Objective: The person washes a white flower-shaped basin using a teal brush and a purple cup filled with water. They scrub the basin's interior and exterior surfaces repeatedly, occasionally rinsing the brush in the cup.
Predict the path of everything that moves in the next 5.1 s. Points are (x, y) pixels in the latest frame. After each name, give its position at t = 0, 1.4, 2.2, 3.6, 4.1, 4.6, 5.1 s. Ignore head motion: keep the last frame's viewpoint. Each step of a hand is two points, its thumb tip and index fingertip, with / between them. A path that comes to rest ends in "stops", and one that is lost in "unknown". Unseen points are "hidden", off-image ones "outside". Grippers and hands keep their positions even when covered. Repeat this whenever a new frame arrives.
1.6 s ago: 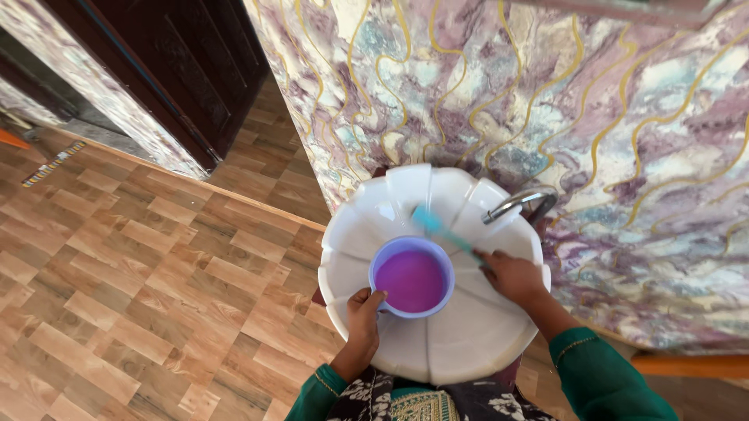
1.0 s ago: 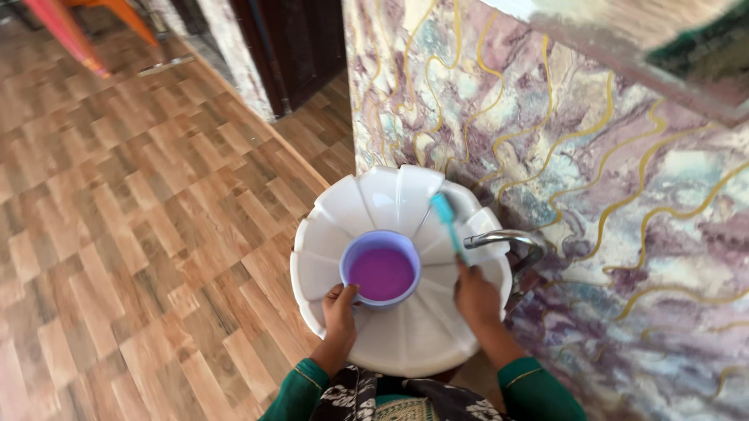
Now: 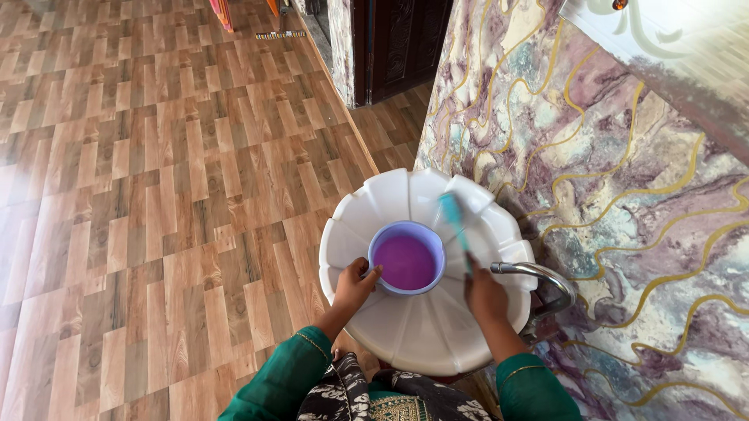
purple plastic cup: (406, 258) (428, 253) (428, 253) (418, 248) (404, 252) stops
teal scrub brush: (459, 230) (460, 223) (482, 218) (455, 260) (442, 280) (514, 220) (487, 236)
left hand: (379, 267)/(370, 276) (377, 302)/(390, 285) (428, 402)/(437, 395) (393, 256)/(385, 233) (379, 255)/(375, 230) stops
right hand: (467, 277)/(470, 252) (461, 277)/(471, 251) (478, 251)/(489, 233) (457, 289)/(466, 267) (446, 312)/(451, 291) (516, 261)/(528, 240) (475, 268)/(485, 258)

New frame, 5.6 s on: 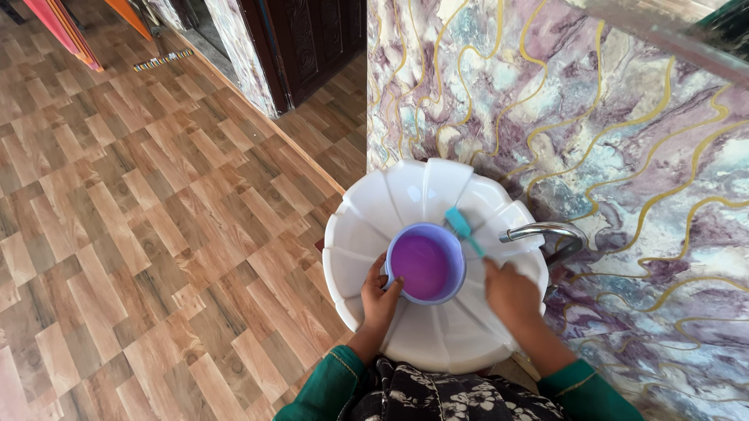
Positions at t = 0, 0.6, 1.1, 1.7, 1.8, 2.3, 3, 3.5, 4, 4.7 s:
teal scrub brush: (472, 239) (475, 268) (483, 300) (517, 290) (509, 296) (506, 321) (537, 289) (528, 288) (544, 278) (515, 301)
right hand: (487, 272)/(485, 257) (488, 299)/(484, 279) (486, 317)/(491, 307) (508, 318)/(516, 312) (506, 322)/(514, 315) (518, 334)/(520, 326) (543, 320)/(547, 308) (530, 318)/(532, 307) (551, 304)/(553, 295) (531, 304)/(528, 297)

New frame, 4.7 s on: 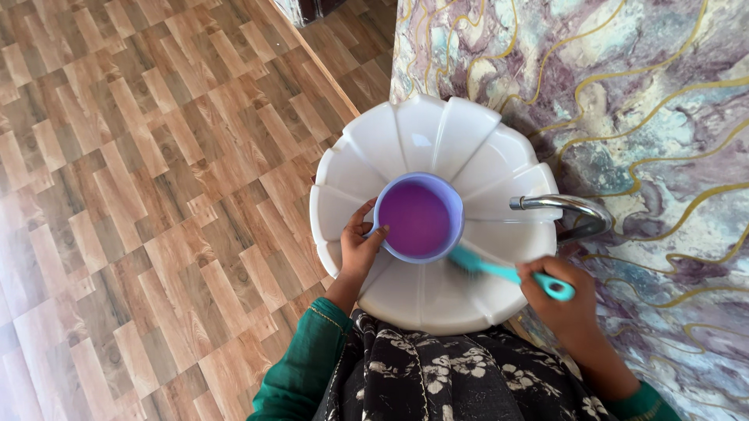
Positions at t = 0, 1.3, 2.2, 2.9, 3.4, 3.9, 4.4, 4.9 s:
purple plastic cup: (418, 218) (403, 196) (416, 213) (422, 218) (423, 218) (425, 218) (426, 217) (439, 214)
teal scrub brush: (506, 272) (490, 321) (488, 290) (512, 272) (517, 258) (494, 221) (484, 231) (499, 235)
left hand: (386, 227)/(375, 200) (375, 217)/(357, 195) (385, 225)/(369, 198) (391, 226)/(380, 199) (392, 227)/(381, 200) (394, 227)/(383, 199) (395, 227)/(383, 199) (407, 229)/(394, 201)
right hand: (523, 279)/(521, 271) (505, 324)/(512, 324) (492, 302)/(502, 291) (516, 286)/(523, 274) (515, 282)/(523, 269) (490, 255)/(498, 246) (485, 266)/(490, 254) (499, 270)/(504, 254)

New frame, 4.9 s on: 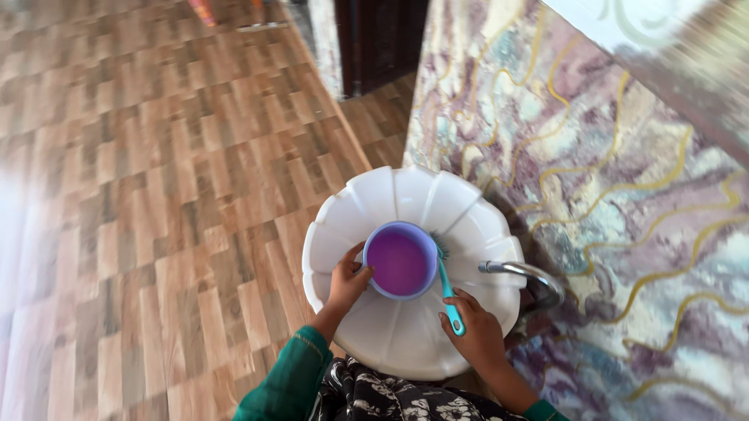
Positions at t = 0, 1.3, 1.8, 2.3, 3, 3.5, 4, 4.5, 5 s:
purple plastic cup: (400, 260) (399, 281) (402, 278) (398, 274) (400, 279) (400, 283) (391, 275) stops
teal scrub brush: (446, 284) (432, 230) (367, 234) (378, 224) (384, 226) (393, 219) (427, 216) (430, 282) (430, 286)
left hand: (370, 267)/(365, 242) (374, 302)/(356, 281) (378, 300)/(359, 279) (376, 297)/(358, 277) (377, 299)/(358, 279) (376, 302)/(359, 281) (370, 297)/(349, 280) stops
right hand: (441, 316)/(448, 302) (444, 265)/(447, 242) (432, 279)/(427, 269) (432, 272)/(428, 263) (426, 271)/(420, 245) (426, 259)/(427, 233) (434, 264)/(437, 235) (432, 295)/(421, 267) (432, 297)/(422, 270)

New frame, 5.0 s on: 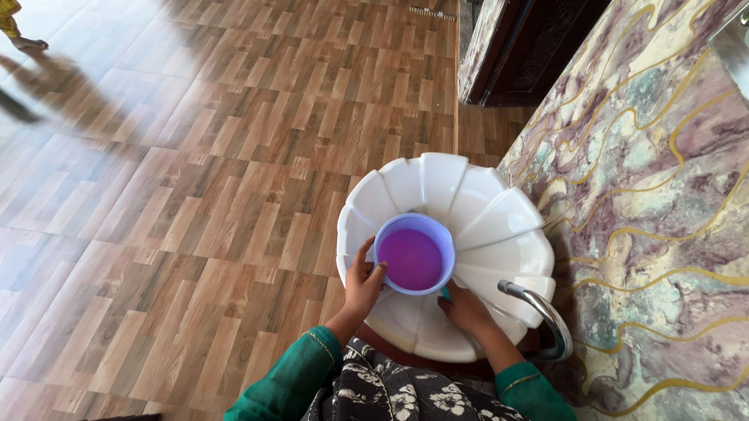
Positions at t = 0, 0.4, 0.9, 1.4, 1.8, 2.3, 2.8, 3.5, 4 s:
teal scrub brush: (444, 290) (410, 214) (427, 216) (464, 233) (449, 230) (476, 228) (468, 230) (474, 226) (479, 231)
right hand: (440, 300)/(444, 271) (441, 296)/(445, 274) (447, 285)/(449, 264) (461, 283)/(474, 251) (453, 281)/(462, 255) (462, 274)/(474, 248) (455, 276)/(466, 247) (451, 268)/(470, 244) (458, 269)/(472, 245)

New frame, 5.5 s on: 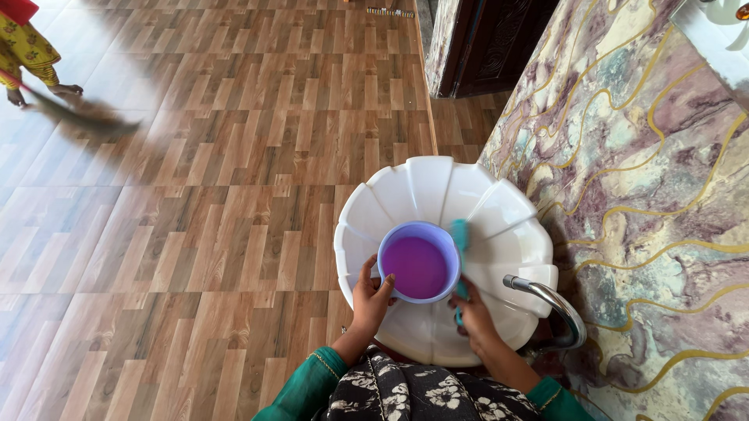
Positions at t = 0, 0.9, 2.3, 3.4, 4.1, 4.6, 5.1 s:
teal scrub brush: (461, 269) (455, 297) (460, 248) (459, 277) (467, 272) (467, 258) (464, 279)
right hand: (457, 294)/(463, 275) (453, 301)/(456, 277) (469, 291)/(472, 262) (461, 298)/(462, 266) (481, 311)/(475, 277) (481, 306)/(475, 272) (473, 311)/(466, 276)

